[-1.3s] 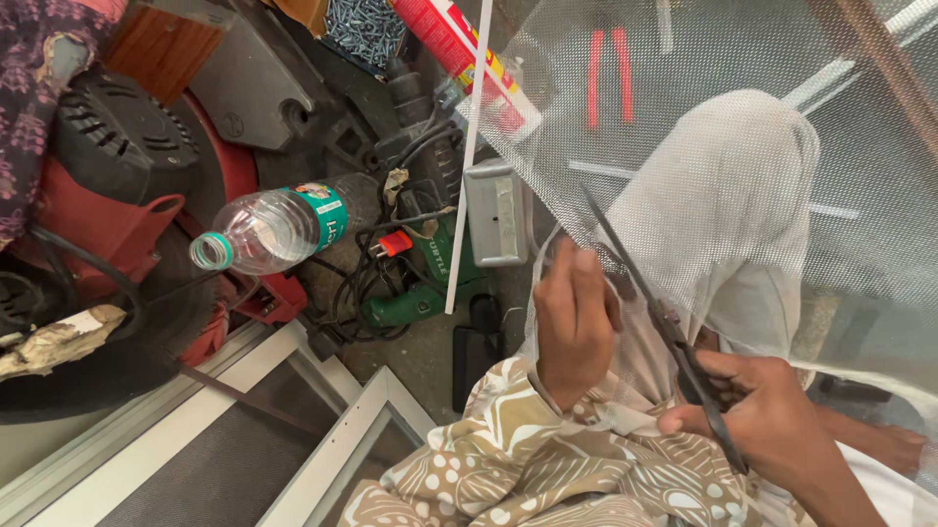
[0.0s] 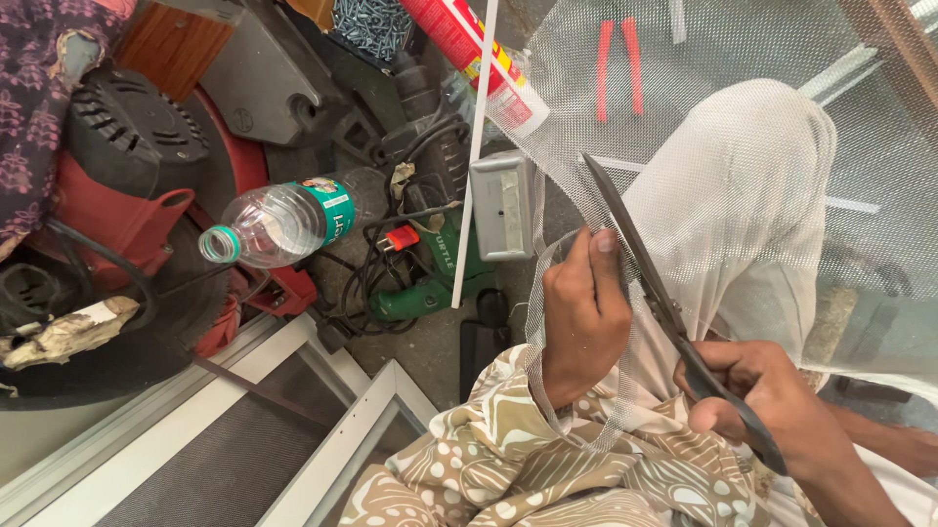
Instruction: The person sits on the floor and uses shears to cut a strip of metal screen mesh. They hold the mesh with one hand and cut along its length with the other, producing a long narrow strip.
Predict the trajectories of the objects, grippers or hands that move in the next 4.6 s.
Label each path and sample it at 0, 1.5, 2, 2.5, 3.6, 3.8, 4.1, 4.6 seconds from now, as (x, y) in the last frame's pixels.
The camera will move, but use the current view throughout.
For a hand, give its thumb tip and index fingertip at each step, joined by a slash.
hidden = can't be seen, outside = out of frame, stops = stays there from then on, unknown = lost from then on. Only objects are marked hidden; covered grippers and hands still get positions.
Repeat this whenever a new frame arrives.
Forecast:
large black metal shears: (670, 315) (657, 308) (657, 309) (652, 293) (647, 293) (648, 284) (657, 284) (656, 294)
metal screen mesh sheet: (725, 198) (727, 201) (729, 198) (732, 196) (744, 183) (754, 161) (768, 158) (763, 157)
left hand: (605, 233)/(622, 252) (581, 206)/(592, 240) (581, 209)/(600, 239) (563, 199)/(583, 218) (553, 182)/(580, 227) (555, 175)/(580, 224) (569, 167)/(597, 221) (569, 180)/(597, 229)
right hand: (704, 415)/(706, 412) (693, 409)/(698, 397) (678, 407)/(700, 402) (643, 387)/(691, 389) (676, 398)/(678, 373) (671, 376)/(668, 355) (670, 368)/(679, 363) (699, 415)/(680, 368)

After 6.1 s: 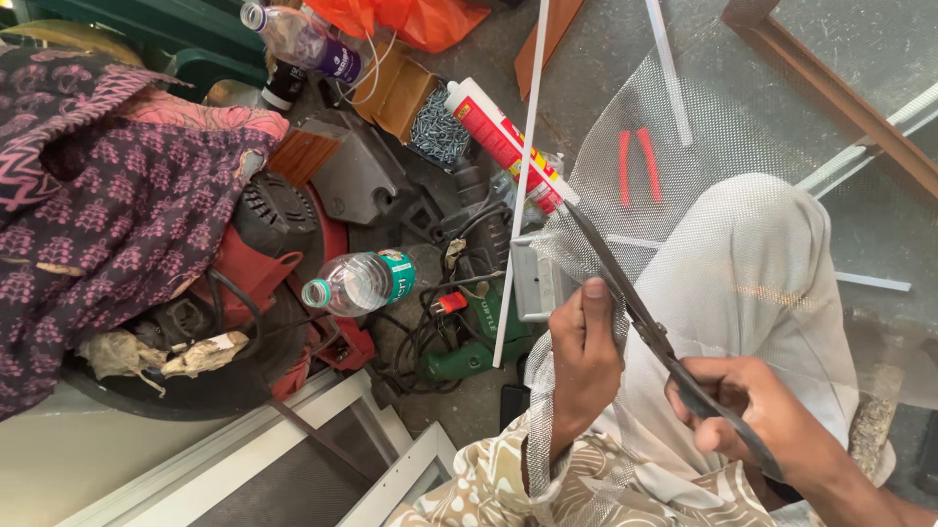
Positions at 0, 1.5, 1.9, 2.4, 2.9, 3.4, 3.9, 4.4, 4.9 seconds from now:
large black metal shears: (658, 343) (638, 321) (647, 317) (649, 318) (654, 319) (651, 319) (649, 319) (649, 315) (643, 301)
metal screen mesh sheet: (725, 242) (725, 241) (726, 246) (728, 246) (740, 249) (759, 238) (756, 245) (759, 238) (749, 226)
left hand: (591, 283)/(618, 325) (550, 246)/(576, 249) (573, 250)/(591, 277) (581, 256)/(599, 285) (587, 258)/(605, 285) (600, 264)/(625, 279) (599, 264)/(621, 289) (611, 267)/(633, 296) (607, 268)/(631, 298)
right hand: (713, 435)/(694, 422) (633, 417)/(674, 395) (679, 421)/(682, 389) (690, 426)/(687, 390) (701, 436)/(684, 390) (690, 440)/(680, 388) (678, 430)/(679, 395) (697, 430)/(660, 376) (656, 403)/(677, 381)

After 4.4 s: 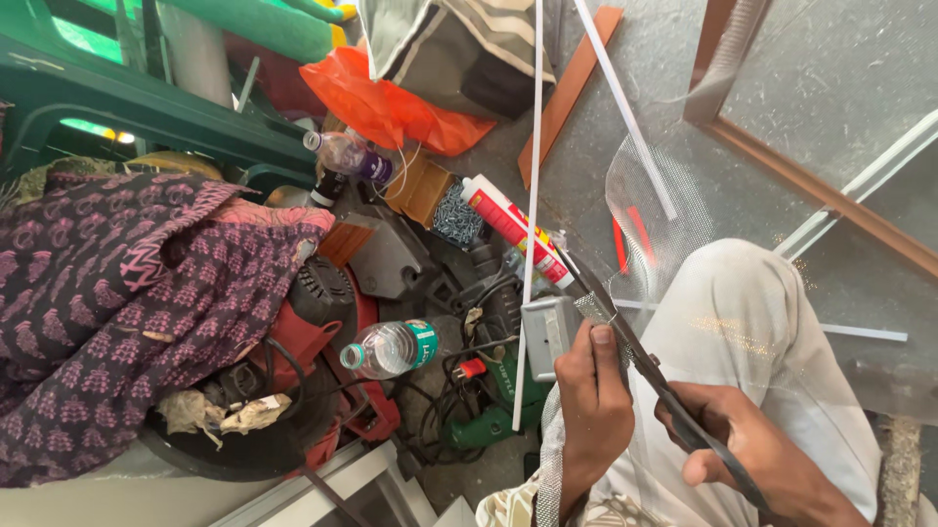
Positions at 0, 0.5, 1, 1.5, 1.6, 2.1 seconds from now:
large black metal shears: (648, 367) (645, 355) (642, 366) (647, 356) (649, 354) (654, 350)
left hand: (602, 323)/(626, 349) (599, 323)/(626, 351) (567, 297)/(590, 318) (577, 283)/(598, 313) (588, 284)/(604, 316) (598, 282)/(606, 325)
right hand: (695, 473)/(668, 429) (664, 453)/(687, 434) (652, 464)/(654, 420) (676, 451)/(672, 431) (684, 449)/(674, 426) (696, 455)/(673, 412)

